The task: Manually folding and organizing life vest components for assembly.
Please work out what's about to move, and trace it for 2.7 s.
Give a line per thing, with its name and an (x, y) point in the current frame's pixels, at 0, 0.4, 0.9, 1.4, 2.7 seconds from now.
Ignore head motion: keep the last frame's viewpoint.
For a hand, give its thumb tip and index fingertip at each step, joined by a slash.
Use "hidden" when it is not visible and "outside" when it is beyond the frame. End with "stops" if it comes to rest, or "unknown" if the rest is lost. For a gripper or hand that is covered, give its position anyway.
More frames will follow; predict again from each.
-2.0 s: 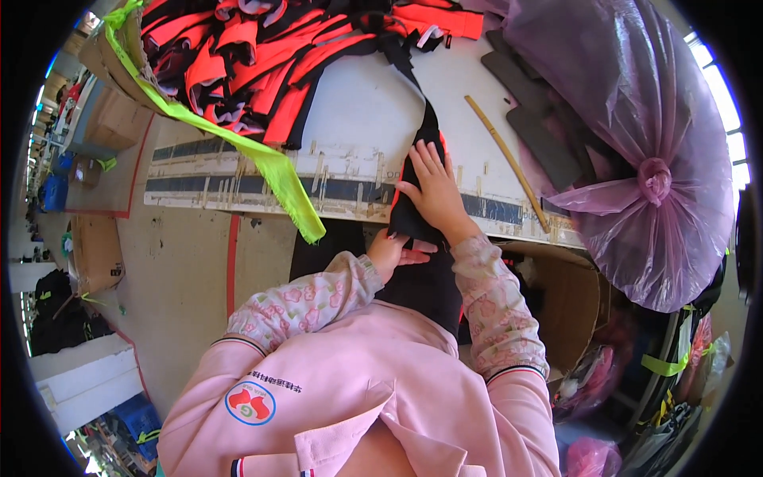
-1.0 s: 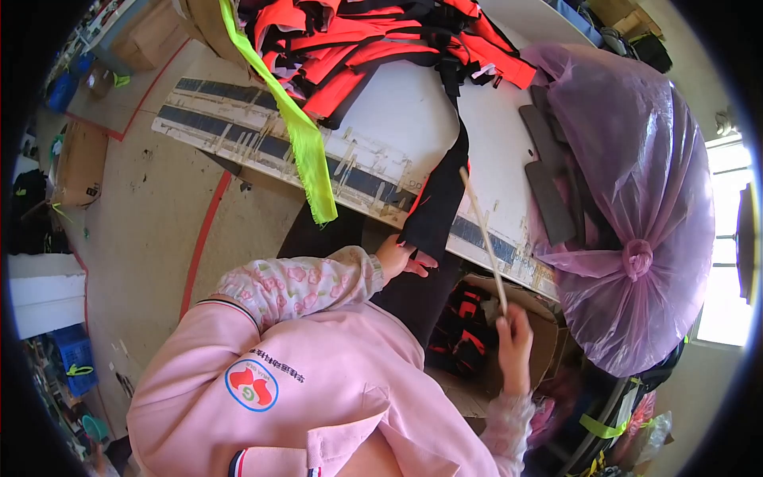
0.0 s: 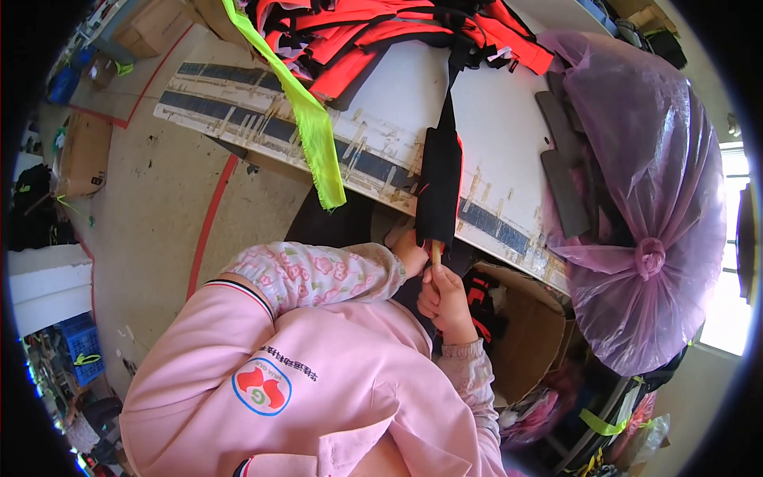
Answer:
black and orange padded strap: (440, 187) (441, 184) (454, 195) (447, 175) (470, 167)
bamboo stick: (436, 248) (444, 254) (446, 257) (447, 245) (542, 208)
dark gray foam pad: (565, 193) (565, 193) (565, 193) (565, 193) (528, 295)
left hand: (433, 240)/(439, 245) (435, 231)/(444, 242) (433, 246)/(446, 240) (435, 218)/(439, 224) (460, 204)/(465, 213)
right hand: (441, 267)/(432, 281) (446, 297)/(434, 310) (444, 273)/(431, 281) (437, 286)/(429, 296) (550, 326)/(561, 303)

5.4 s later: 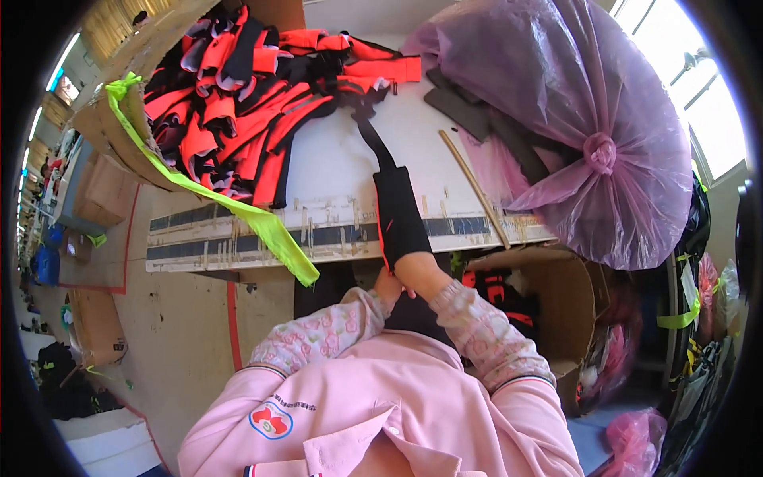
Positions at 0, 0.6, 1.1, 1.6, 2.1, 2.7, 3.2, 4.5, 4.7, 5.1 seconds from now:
black and orange padded strap: (401, 216) (397, 213) (393, 209) (395, 209) (387, 212) (394, 225) (552, 346) hidden hidden hidden
black and orange padded strap: hidden hidden hidden hidden hidden (300, 109) (300, 109) (425, 227) (406, 220) (399, 214)
left hand: (409, 267)/(414, 262) (399, 265)/(405, 270) (396, 252)/(404, 258) (389, 257)/(398, 257) (400, 260)/(404, 267) (408, 280)/(410, 285) (314, 146)/(305, 131) (432, 278)/(422, 255) (418, 279)/(404, 239) (382, 259)/(382, 231)
right hand: (406, 286)/(411, 292) (390, 271)/(394, 276) (421, 249)/(407, 220) (412, 266)/(396, 243) (378, 238)/(387, 201) (401, 221)/(413, 193) (565, 342)/(567, 325) (445, 276)/(451, 258) (428, 272)/(427, 246) (417, 256)/(416, 238)

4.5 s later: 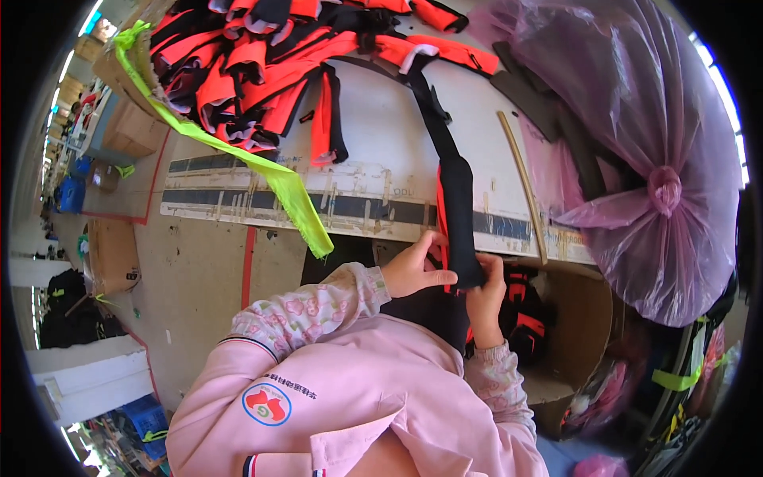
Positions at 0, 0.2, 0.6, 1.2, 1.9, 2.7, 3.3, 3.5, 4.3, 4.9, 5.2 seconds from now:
bamboo stick: (526, 184) (526, 184) (526, 184) (526, 184) (526, 184) (526, 184) (526, 184) (526, 184) (513, 169) (466, 305) (456, 280)
black and orange padded strap: (457, 222) (438, 209) (431, 199) (421, 199) (419, 200) (427, 209) (427, 202) (424, 202) (433, 204) stops
left hand: (453, 279)/(448, 249) (437, 277)/(431, 229) (403, 247)/(409, 216) (402, 244)/(393, 229) (409, 243)/(421, 249) (414, 258)/(419, 248) (416, 251)/(425, 245) (415, 243)/(427, 246) (428, 243)/(441, 242) (429, 246)/(441, 250) (430, 252)/(441, 259)
right hand: (467, 276)/(478, 258) (450, 270)/(455, 242) (442, 250)/(445, 230) (421, 258)/(435, 233) (429, 256)/(435, 234) (401, 205)/(431, 168) (401, 200)/(423, 166) (488, 200)/(495, 178) (549, 230)/(549, 221) (498, 366)/(489, 372) (474, 326)/(468, 338)

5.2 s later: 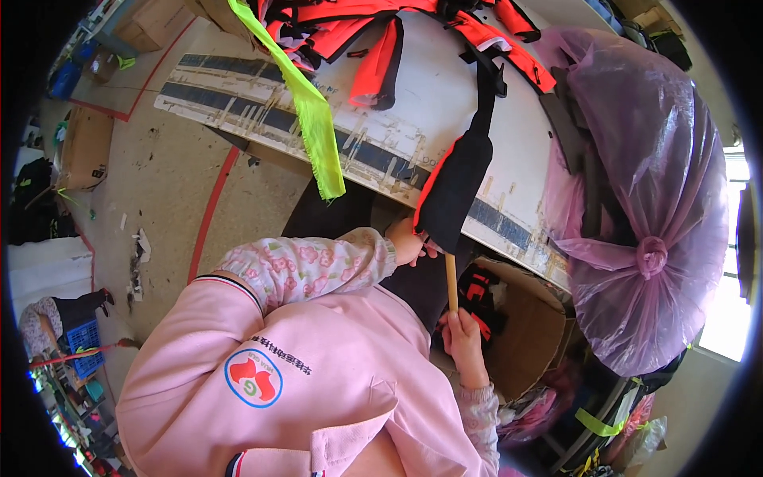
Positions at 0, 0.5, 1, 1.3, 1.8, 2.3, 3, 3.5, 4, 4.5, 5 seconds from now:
bamboo stick: (451, 265) (428, 245) (447, 256) (437, 242) (451, 242) (542, 208) stops
black and orange padded strap: (453, 191) (442, 181) (448, 178) (453, 182) (421, 106) (450, 179) (465, 173) (469, 178) (468, 182) (457, 180) (451, 179)
dark gray foam pad: hidden hidden (596, 196) (596, 196) (596, 196) (596, 196) (448, 286) (458, 270) (443, 242) hidden hidden
left hand: (429, 229)/(437, 240) (433, 234)/(438, 237) (439, 224)/(445, 237) (433, 231)/(440, 237) (413, 161)/(427, 170) (429, 225)/(431, 241) (447, 221)/(454, 229) (448, 218)/(458, 223) (440, 218)/(458, 226) (439, 238)/(447, 239) (431, 222)/(438, 223)
right hand: (453, 314)/(443, 324) (433, 260)/(424, 272) (437, 304)/(425, 312) (431, 249)/(422, 256) (469, 303)/(468, 304) (578, 225)/(581, 224) (485, 339)/(485, 318) (472, 323)/(476, 303) (443, 274)/(455, 242) (430, 258)/(437, 260) (420, 238)/(420, 238)

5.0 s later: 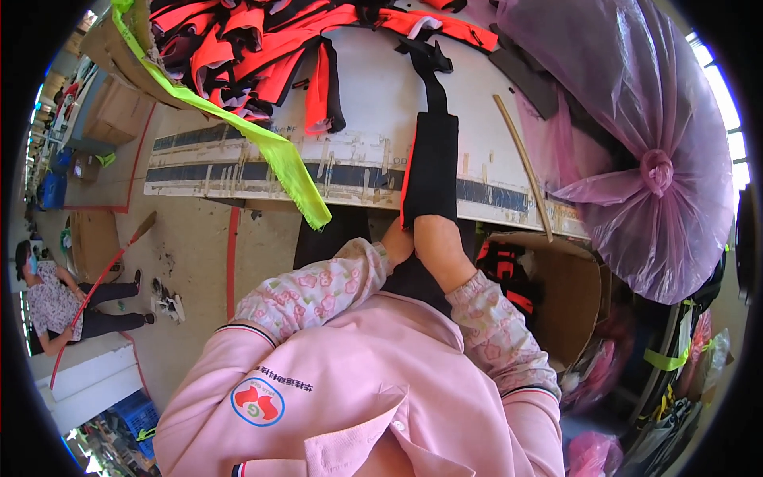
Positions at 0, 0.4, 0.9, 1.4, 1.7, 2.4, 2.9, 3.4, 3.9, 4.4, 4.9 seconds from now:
bamboo stick: (527, 166) (527, 166) (527, 166) (527, 166) (527, 166) (527, 166) (527, 166) (527, 166) (527, 166) (522, 150) (531, 159)
black and orange padded strap: (432, 168) (434, 161) (429, 164) (428, 168) (424, 161) (423, 160) (414, 169) (417, 168) (452, 176) (430, 175) (407, 122)
left hand: (426, 216)/(433, 214) (430, 221)/(432, 230) (426, 221)/(426, 229) (420, 220)/(423, 224) (418, 214)/(422, 226) (409, 202)/(416, 218) (414, 222)/(417, 231) (413, 219)/(421, 224) (396, 166)/(427, 181) (441, 162)/(446, 148) (365, 78)/(378, 74)
right hand: (421, 235)/(422, 235) (412, 235)/(419, 239) (407, 223)/(412, 225) (410, 228)/(405, 222) (430, 218)/(421, 187) (420, 234)/(420, 201) (389, 163)/(411, 122) (416, 238)/(417, 207) (477, 236)/(482, 208) (528, 210)/(533, 200) (553, 218)/(557, 204)

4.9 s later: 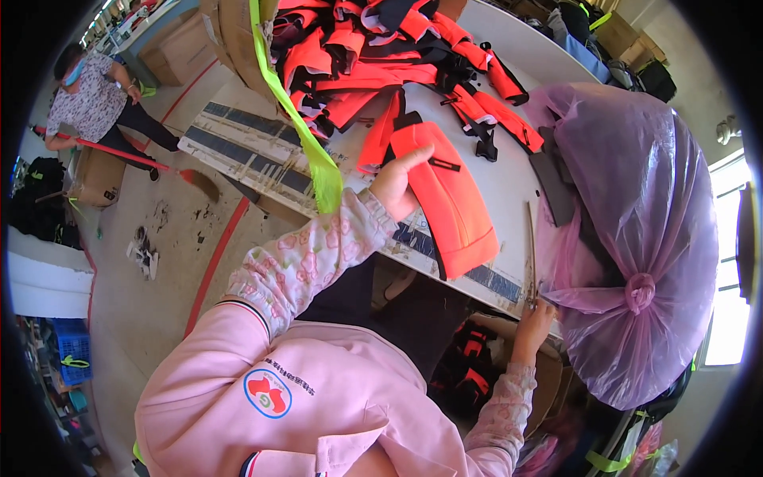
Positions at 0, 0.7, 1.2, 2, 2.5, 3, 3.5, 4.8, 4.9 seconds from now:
bamboo stick: (532, 256) (470, 304) (456, 296) (478, 306) (573, 339) (631, 357) (531, 243) (525, 237) (525, 237)
black and orange padded strap: (448, 198) (447, 201) (447, 204) (465, 215) (466, 239) (526, 326) hidden hidden hidden
black and orange padded strap: (380, 134) (380, 134) (380, 134) (380, 134) (380, 134) (380, 134) (372, 114) (433, 241) (449, 231)
right hand: (535, 312)/(542, 301) (484, 365)/(472, 373) (474, 340)/(467, 345) (479, 309)/(478, 310) (461, 314)/(457, 307) (589, 399)/(575, 394) (538, 299)/(539, 297) (447, 320)/(433, 291) (448, 320)/(434, 291)

